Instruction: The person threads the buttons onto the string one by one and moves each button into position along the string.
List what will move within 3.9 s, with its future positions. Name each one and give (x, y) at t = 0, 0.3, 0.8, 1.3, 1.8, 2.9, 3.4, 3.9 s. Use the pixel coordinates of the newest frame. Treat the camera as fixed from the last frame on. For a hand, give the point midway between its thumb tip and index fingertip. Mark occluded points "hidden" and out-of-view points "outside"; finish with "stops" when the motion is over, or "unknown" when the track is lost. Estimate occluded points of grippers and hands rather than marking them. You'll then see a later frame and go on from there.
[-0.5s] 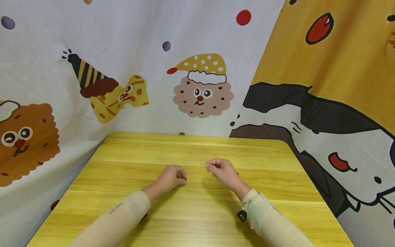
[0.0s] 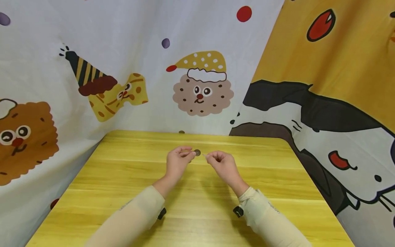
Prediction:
dark brown round button: (197, 152) (200, 153) (202, 154) (204, 155) (205, 158) (203, 163) stops
left hand: (195, 151) (198, 152) (201, 154) (202, 155) (203, 157) stops
right hand: (208, 159) (208, 158) (208, 159) (208, 159) (208, 160) (204, 162) (201, 165) (203, 167)

